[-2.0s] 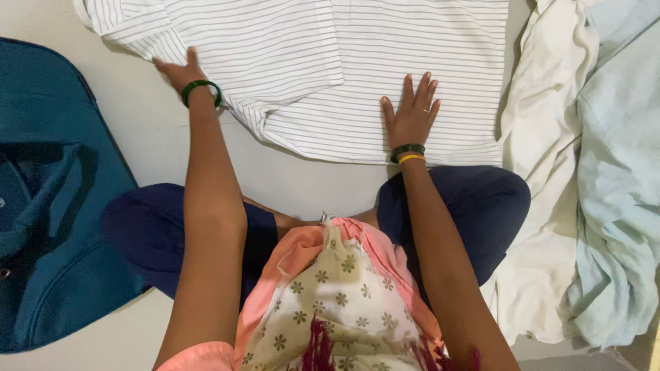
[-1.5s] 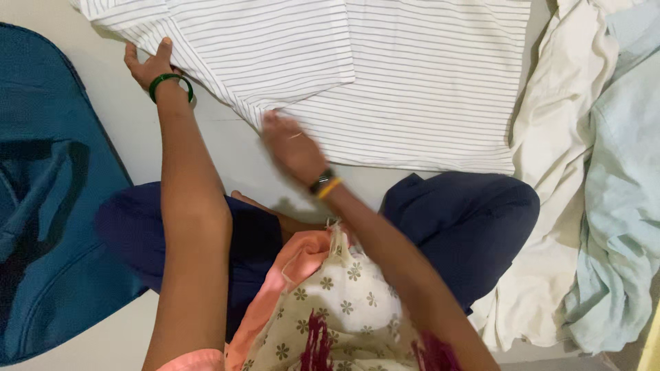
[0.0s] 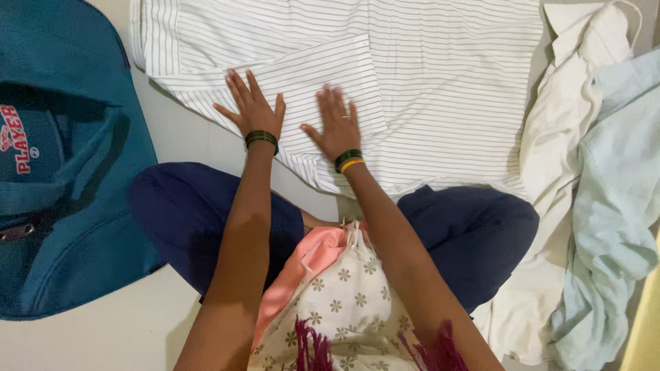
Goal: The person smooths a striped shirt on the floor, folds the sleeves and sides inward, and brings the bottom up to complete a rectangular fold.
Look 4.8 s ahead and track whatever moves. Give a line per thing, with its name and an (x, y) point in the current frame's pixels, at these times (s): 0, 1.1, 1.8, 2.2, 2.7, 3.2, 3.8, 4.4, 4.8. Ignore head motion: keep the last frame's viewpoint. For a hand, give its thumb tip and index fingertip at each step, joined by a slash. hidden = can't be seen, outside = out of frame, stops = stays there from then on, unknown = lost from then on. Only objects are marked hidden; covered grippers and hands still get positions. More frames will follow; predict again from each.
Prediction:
left hand: (280, 94)/(246, 71) (270, 68)/(240, 48) (273, 89)/(245, 68) (306, 98)/(278, 70) (292, 122)/(263, 102) (336, 137)/(336, 109) (288, 115)/(265, 94) (282, 105)/(242, 88) (295, 98)/(284, 73)
right hand: (302, 124)/(323, 89) (319, 75)/(351, 42) (343, 114)/(374, 84) (356, 135)/(380, 106) (345, 146)/(380, 111) (332, 150)/(339, 122) (375, 134)/(401, 109) (360, 118)/(390, 93) (312, 129)/(318, 99)

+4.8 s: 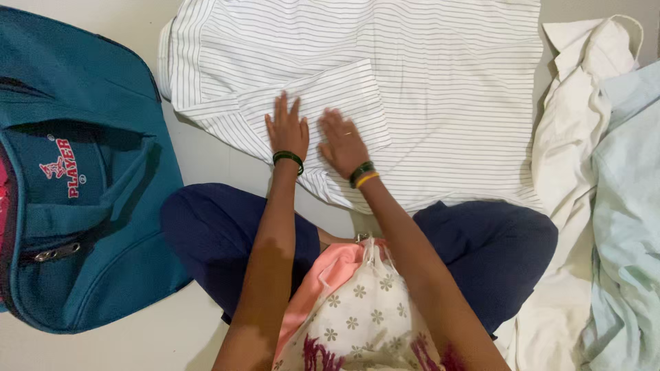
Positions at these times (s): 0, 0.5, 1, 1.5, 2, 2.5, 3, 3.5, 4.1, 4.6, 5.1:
left hand: (303, 118)/(292, 96) (277, 106)/(247, 92) (301, 106)/(283, 87) (311, 112)/(302, 90) (277, 101)/(245, 89) (280, 88)/(252, 71) (337, 191)/(343, 174) (335, 176)/(324, 164) (324, 146)/(317, 124) (311, 135)/(295, 119) (289, 153)/(282, 149)
right hand: (320, 145)/(324, 117) (358, 98)/(390, 76) (319, 109)/(335, 77) (315, 109)/(318, 83) (355, 86)/(394, 68) (339, 104)/(366, 76) (497, 180)/(497, 174) (505, 185)/(504, 178) (532, 128)/(553, 115) (532, 116)/(551, 102) (478, 156)/(475, 153)

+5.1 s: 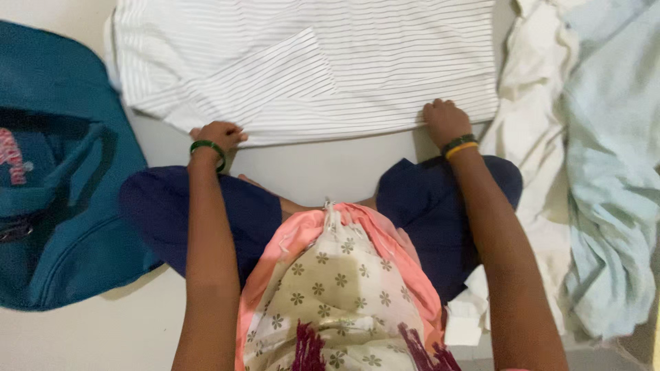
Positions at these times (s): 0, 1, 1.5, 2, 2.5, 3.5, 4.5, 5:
white striped shirt: (320, 52) (313, 52) (307, 61) stops
left hand: (246, 139)/(240, 136) (276, 128)/(270, 129) (312, 143)/(292, 123) (313, 145)/(302, 119) (272, 131)/(249, 113) (283, 126)/(265, 105) (313, 135)/(300, 109) (258, 116)/(233, 103)
right hand: (431, 119)/(429, 116) (443, 96)/(448, 94) (442, 101)/(449, 79) (329, 163)/(330, 132) (392, 107)/(432, 85) (390, 96)/(424, 76) (357, 116)/(372, 87) (446, 68)/(470, 56)

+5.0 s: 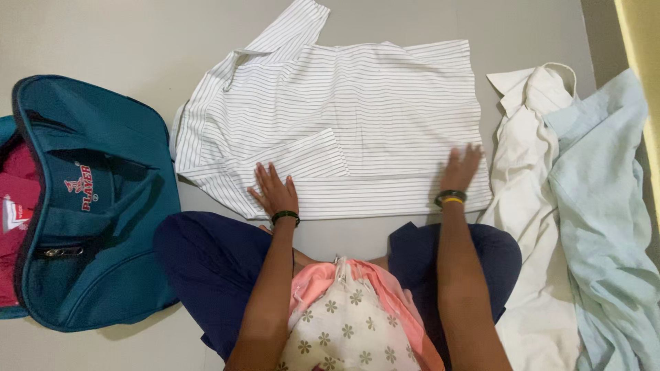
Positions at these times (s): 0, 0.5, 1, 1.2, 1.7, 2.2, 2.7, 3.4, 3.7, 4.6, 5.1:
left hand: (288, 175)/(268, 163) (336, 191)/(330, 169) (298, 183)/(275, 170) (293, 177)/(266, 166) (329, 192)/(326, 172) (282, 179)/(269, 169) (355, 205)/(354, 180) (304, 176)/(305, 168) (310, 178)/(315, 177) (290, 173)/(312, 173) (268, 174)/(277, 167)
right hand: (451, 150)/(471, 142) (345, 194)/(353, 167) (426, 160)/(456, 149) (443, 154)/(474, 146) (350, 194)/(360, 164) (442, 162)/(479, 161) (353, 193)/(362, 165) (427, 154)/(421, 158) (384, 169)/(365, 178) (408, 165)/(390, 168) (489, 161)/(481, 159)

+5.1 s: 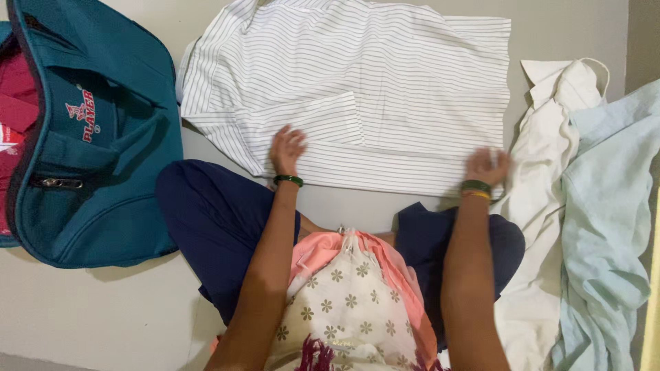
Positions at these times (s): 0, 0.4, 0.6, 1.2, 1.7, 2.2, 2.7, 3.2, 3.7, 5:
left hand: (280, 133)/(289, 126) (294, 133)/(309, 132) (285, 129)/(294, 125) (336, 161)/(334, 136) (290, 133)/(266, 117) (311, 141)/(304, 120) (275, 112)/(247, 97) (287, 115)/(251, 105) (301, 127)/(276, 111) (341, 143)/(332, 117)
right hand: (509, 153)/(499, 150) (443, 134)/(424, 137) (504, 152)/(498, 151) (354, 166)/(376, 138) (431, 134)/(471, 142) (311, 137)/(320, 113) (322, 129)/(340, 104) (327, 139)/(347, 115) (342, 124)/(369, 103) (356, 155)/(378, 133)

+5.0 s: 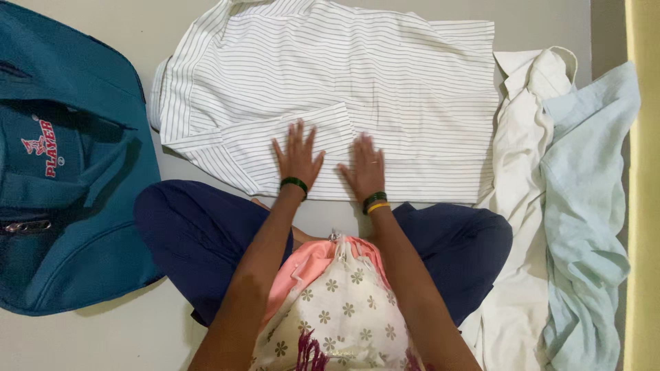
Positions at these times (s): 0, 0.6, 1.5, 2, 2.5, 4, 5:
left hand: (325, 152)/(312, 126) (303, 139)/(281, 117) (261, 125)/(257, 120) (250, 121)/(251, 127) (294, 135)/(275, 117) (316, 162)/(289, 139) (328, 153)/(312, 134)
right hand: (340, 163)/(361, 138) (367, 151)/(397, 133) (354, 114)/(358, 112) (346, 105)/(351, 112) (296, 140)/(306, 119) (460, 153)/(489, 149) (474, 120)/(509, 109)

